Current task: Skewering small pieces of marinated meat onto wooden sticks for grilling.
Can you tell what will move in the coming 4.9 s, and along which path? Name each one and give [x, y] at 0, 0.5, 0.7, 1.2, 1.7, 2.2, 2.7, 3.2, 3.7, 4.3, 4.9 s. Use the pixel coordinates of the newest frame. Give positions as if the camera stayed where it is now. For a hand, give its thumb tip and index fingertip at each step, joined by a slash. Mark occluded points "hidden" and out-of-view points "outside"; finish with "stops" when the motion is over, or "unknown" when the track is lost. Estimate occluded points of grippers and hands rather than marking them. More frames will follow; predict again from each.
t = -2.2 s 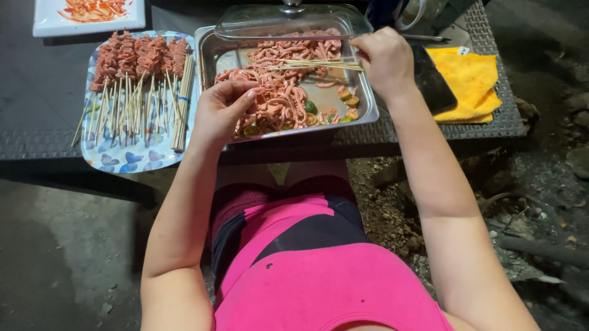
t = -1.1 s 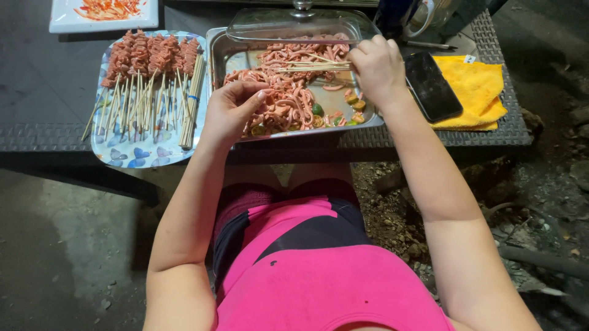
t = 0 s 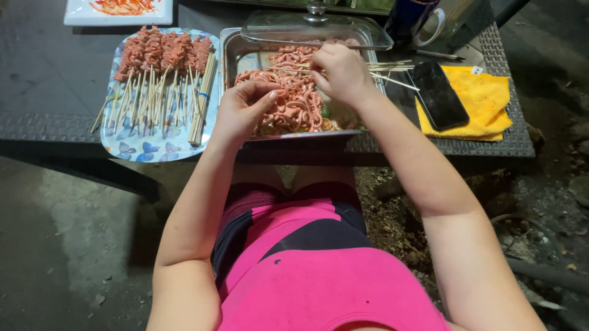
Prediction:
wooden skewer: hidden [338, 64] [356, 30] [344, 80] [352, 56] [322, 55] [339, 126] [331, 126] [329, 123] [329, 122] [338, 110]
strip of pink marinated meat: [275, 93] [272, 86] [273, 86] [268, 87] [271, 93] [271, 93] [266, 87] [263, 87] [267, 89] [273, 89] [270, 81]
left hand: [278, 93]/[281, 90] [274, 85]/[277, 84] [272, 87]/[273, 83] [271, 85]/[271, 76] [273, 90]/[278, 86] [276, 93]/[277, 87] [264, 84]/[267, 76] [262, 83]/[265, 75] [265, 87]/[266, 77] [275, 97]/[276, 82] [278, 90]/[266, 70]
right hand: [314, 70]/[316, 71] [323, 67]/[315, 67] [355, 45]/[345, 41] [329, 101]/[316, 84] [339, 69]/[347, 57] [305, 70]/[310, 59] [325, 122]/[317, 112] [323, 129]/[311, 118] [324, 125]/[312, 114] [313, 122]/[303, 108] [329, 108]/[320, 100]

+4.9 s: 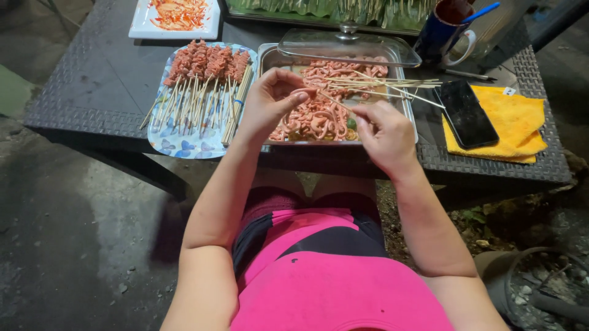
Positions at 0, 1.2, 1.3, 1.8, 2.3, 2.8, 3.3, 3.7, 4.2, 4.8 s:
strip of pink marinated meat: [305, 91] [310, 102] [310, 102] [310, 97] stops
left hand: [311, 99]/[302, 81] [311, 107]/[313, 95] [308, 108]/[310, 100] [304, 101]/[308, 91] [311, 109]/[317, 90] [305, 102]/[303, 85] [302, 97]/[305, 87] [299, 94]/[302, 85] [306, 99]/[308, 86] [303, 98]/[305, 86]

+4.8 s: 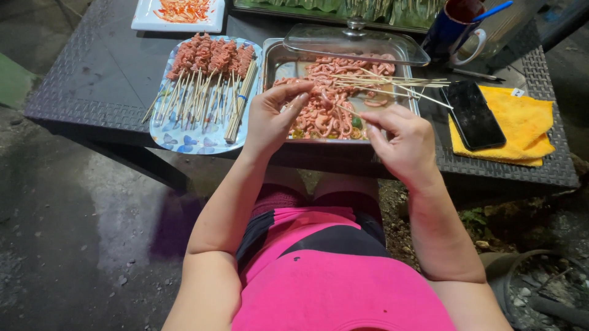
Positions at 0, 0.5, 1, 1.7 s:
left hand: [310, 95]/[311, 83] [302, 91]/[304, 79] [311, 99]/[315, 88] [315, 105]/[318, 77]

